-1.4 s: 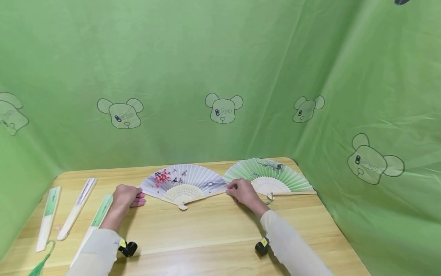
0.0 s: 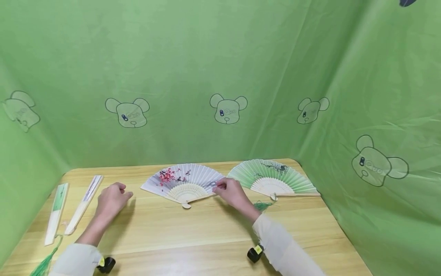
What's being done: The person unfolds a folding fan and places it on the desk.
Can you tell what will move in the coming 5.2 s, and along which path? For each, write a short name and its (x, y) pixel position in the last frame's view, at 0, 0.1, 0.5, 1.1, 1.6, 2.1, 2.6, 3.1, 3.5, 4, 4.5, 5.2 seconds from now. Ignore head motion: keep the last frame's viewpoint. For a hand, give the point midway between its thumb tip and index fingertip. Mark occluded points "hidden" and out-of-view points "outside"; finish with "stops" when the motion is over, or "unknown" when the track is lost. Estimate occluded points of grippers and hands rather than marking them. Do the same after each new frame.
green folding fan with bamboo ribs: (108, 213) (108, 213) (108, 213) (108, 213) (101, 226) (104, 226) (108, 226) (115, 226) (121, 225) (125, 223) (123, 220) (126, 217)
left hand: (140, 189) (139, 190) (132, 193) (124, 197) (123, 202) (123, 210) (124, 210) (130, 209) (133, 206) (135, 204) stops
right hand: (225, 187) (223, 188) (214, 194) (205, 202) (197, 206) (192, 207) (189, 209) (185, 212) (182, 214) (176, 217) (168, 221) (156, 228)

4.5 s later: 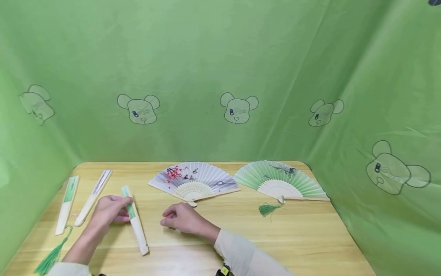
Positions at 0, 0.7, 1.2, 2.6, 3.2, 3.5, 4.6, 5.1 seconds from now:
green folding fan with bamboo ribs: (135, 219) (139, 218) (140, 220) (151, 214) (159, 212) (166, 210) (195, 210) (200, 209)
left hand: (143, 200) (144, 198) (144, 198) (156, 206) (167, 204) (175, 201) (198, 208) (201, 210)
right hand: (174, 218) (162, 225) (160, 227) (169, 224) (177, 216) (182, 214) (204, 216) (207, 217)

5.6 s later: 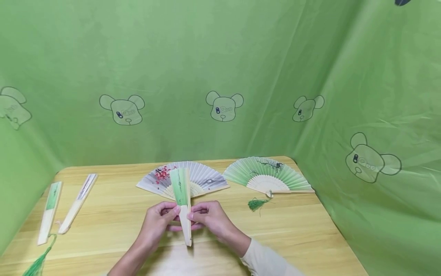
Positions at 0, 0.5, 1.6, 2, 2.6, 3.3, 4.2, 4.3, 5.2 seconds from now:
left hand: (192, 206) (194, 208) (195, 215) (194, 215) (193, 215) (191, 216) stops
right hand: (199, 213) (200, 216) (203, 217) (203, 217) (207, 217) (208, 216) (210, 213) (210, 213) (213, 211)

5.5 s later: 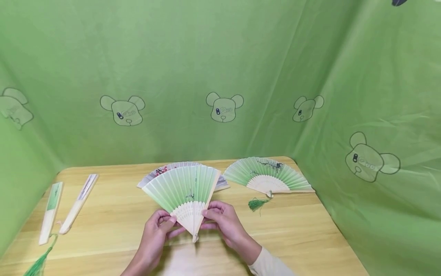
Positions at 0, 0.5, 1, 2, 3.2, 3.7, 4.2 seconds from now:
green folding fan with bamboo ribs: (187, 198) (187, 197) (187, 196) (187, 194) (188, 191) stops
right hand: (213, 210) (212, 209) (214, 209) (214, 207) (219, 206) stops

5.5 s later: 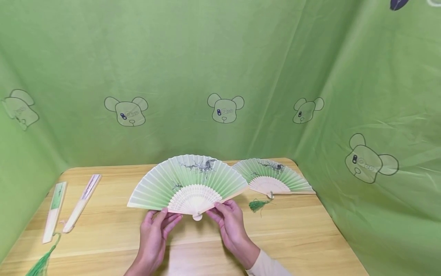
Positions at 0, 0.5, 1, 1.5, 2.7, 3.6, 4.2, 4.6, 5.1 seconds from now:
green folding fan with bamboo ribs: (192, 185) (194, 183) (195, 180) (196, 179) (228, 184) (249, 195) (258, 205) (266, 214) (270, 221)
left hand: (179, 206) (179, 207) (179, 207) (171, 200) (197, 207) (215, 212) (219, 220) (224, 227) (227, 233)
right hand: (227, 199) (229, 198) (233, 196) (241, 191) (284, 197) (310, 208) (320, 221) (329, 231) (337, 243)

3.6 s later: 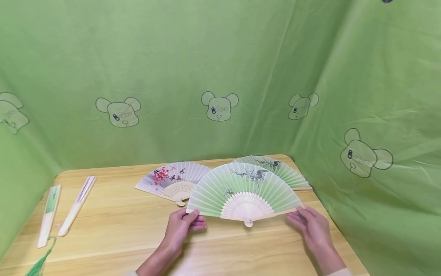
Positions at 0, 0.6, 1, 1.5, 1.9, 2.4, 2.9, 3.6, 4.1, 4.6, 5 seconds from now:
green folding fan with bamboo ribs: (245, 192) (255, 202) (263, 211) (267, 218) (267, 221) (267, 222) (267, 225) stops
left hand: (211, 211) (216, 218) (221, 225) (224, 232) (222, 238) (223, 236) (223, 235) (220, 232) (204, 232) (187, 228) (176, 226)
right hand: (307, 204) (317, 216) (326, 226) (334, 238) (334, 239) (332, 238) (331, 237) (328, 226) (317, 209) (303, 199) (293, 194)

